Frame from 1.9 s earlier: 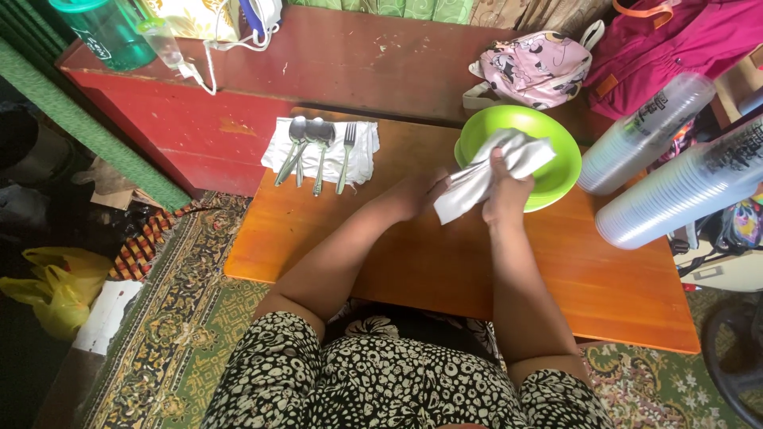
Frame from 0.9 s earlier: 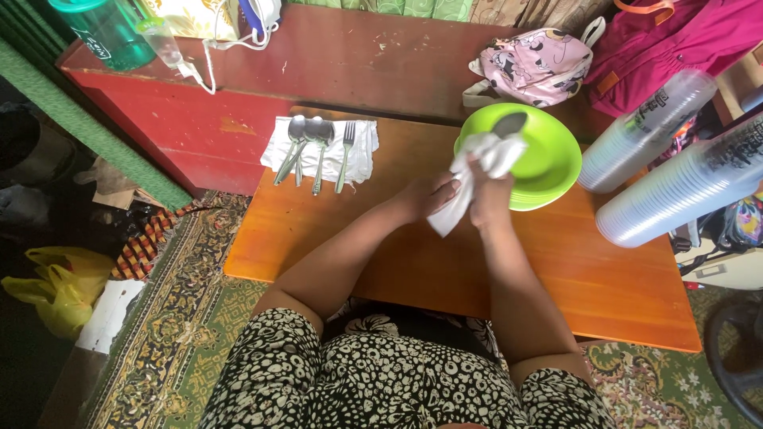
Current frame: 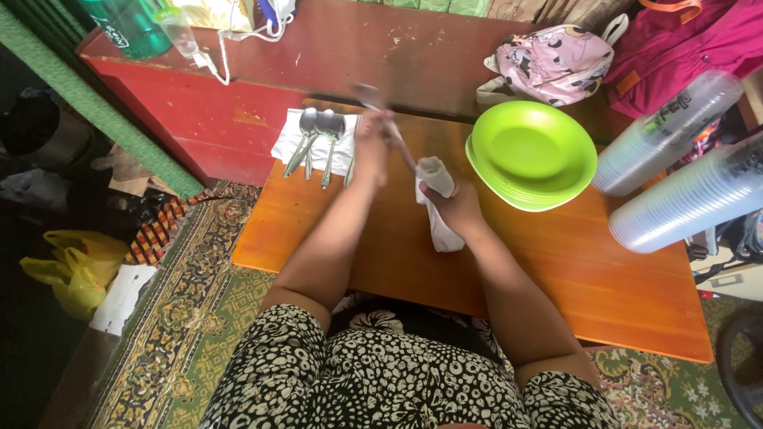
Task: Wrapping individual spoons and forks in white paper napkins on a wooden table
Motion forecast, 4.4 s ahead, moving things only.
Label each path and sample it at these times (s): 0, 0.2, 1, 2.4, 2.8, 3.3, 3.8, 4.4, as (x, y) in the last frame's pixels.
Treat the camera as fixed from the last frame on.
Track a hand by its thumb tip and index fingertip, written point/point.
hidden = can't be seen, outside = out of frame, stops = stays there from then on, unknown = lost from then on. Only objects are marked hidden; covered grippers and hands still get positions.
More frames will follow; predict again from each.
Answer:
white folded napkin: (438, 203) (433, 207) (427, 209) (497, 171) (483, 176) (478, 174) (494, 165) (495, 172)
metal spoon: (386, 124) (319, 111) (304, 144) (312, 142) stops
metal spoon: (331, 147) (331, 147) (331, 147) (472, 174) (466, 173) (459, 166) (451, 158) (474, 163)
left hand: (377, 116)/(383, 115) (315, 102)/(325, 106) (328, 146)/(327, 145) (453, 182)/(463, 183) (454, 178)/(465, 176) (455, 166)/(452, 183) (448, 151)/(424, 179) (460, 172)/(446, 192)
right hand: (423, 186)/(430, 175) (417, 194)/(428, 184) (409, 197)/(421, 187) (502, 149)/(515, 145) (481, 151)/(495, 144) (482, 149)/(492, 142) (514, 144)/(512, 137) (489, 149)/(502, 139)

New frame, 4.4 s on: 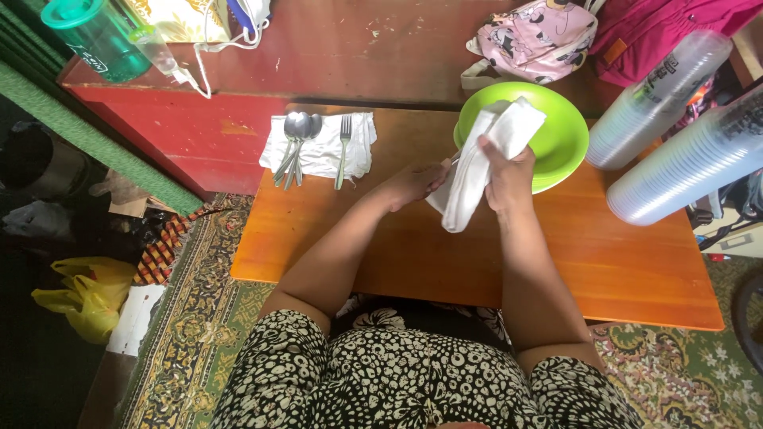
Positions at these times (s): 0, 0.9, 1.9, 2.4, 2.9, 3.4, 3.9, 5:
metal spoon: (457, 156) hidden hidden hidden (474, 137) (474, 139) (477, 140) (482, 140)
left hand: (448, 165)/(436, 186) (450, 163)/(437, 188) (447, 167)/(452, 192) (449, 161)/(438, 188) (449, 164)/(439, 192) (446, 168)/(434, 191) (448, 167)/(439, 192) (453, 177)/(460, 174)
right hand: (474, 139)/(486, 127) (475, 140)/(488, 125) (471, 138)/(480, 131) (474, 134)/(480, 132) (484, 132)/(491, 128) stops

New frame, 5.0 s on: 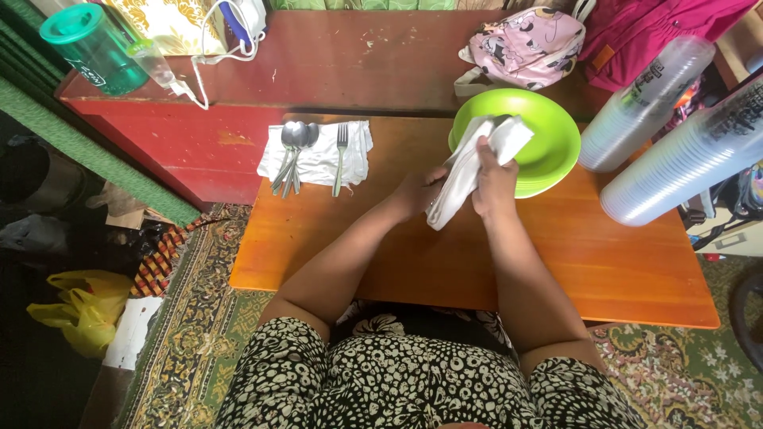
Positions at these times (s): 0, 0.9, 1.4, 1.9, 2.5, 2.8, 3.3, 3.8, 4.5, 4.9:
white folded napkin: (471, 169) (438, 195) (421, 211) (416, 218) (415, 219) (432, 188) (453, 179) (467, 171) (456, 176) (450, 180)
metal spoon: (475, 145) (428, 135) (314, 123) (312, 154) stops
metal fork: (340, 160) (340, 160) (340, 160) (340, 160) (340, 155) (359, 141) (455, 165) (447, 155) hidden hidden
left hand: (447, 181)/(454, 179) (410, 136)/(416, 133) (311, 117)/(323, 120) (319, 148)/(315, 149) (347, 160)/(335, 160) (369, 137)/(364, 138) (442, 174)/(444, 169) (437, 164)/(435, 160) (444, 171)/(443, 168) (437, 172)/(437, 176)
right hand: (476, 138)/(478, 138) (430, 168)/(434, 163) (411, 191)/(414, 183) (405, 199)/(411, 188) (405, 201)/(411, 192) (434, 160)/(442, 164) (447, 153)/(456, 147) (492, 129)/(483, 131) (457, 146)/(466, 141) (441, 151)/(455, 145)

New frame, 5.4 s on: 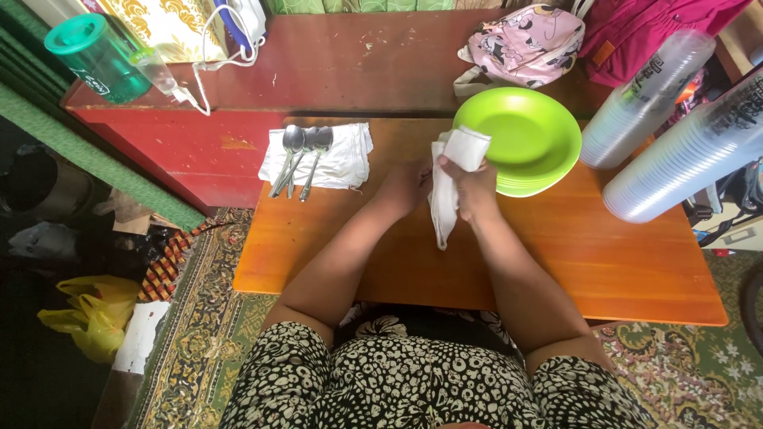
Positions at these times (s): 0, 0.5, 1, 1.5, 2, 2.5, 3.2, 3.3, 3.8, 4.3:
white folded napkin: (451, 181) (456, 179) (453, 180) (450, 179) (459, 176) (448, 188) (426, 207) (427, 206) (428, 205) (421, 212)
metal fork: hidden hidden hidden hidden (481, 134) (455, 132) (396, 142) (396, 141) (410, 149) (329, 139)
left hand: (436, 174)/(435, 176) (437, 176)/(435, 176) (435, 176)/(433, 172) (437, 173)/(433, 172) (444, 177)/(447, 182) (431, 171)/(432, 177) (383, 127)/(387, 124) (385, 125)/(389, 122) (398, 137)/(403, 135) (334, 135)/(335, 142)
right hand: (439, 156)/(454, 150) (447, 147)/(463, 142) (444, 150)/(459, 144) (453, 148)/(462, 144) (459, 143)/(467, 142) (439, 152)/(443, 150) (412, 178)/(416, 173) (413, 177)/(416, 174) (417, 172)/(420, 168) (405, 187)/(408, 181)

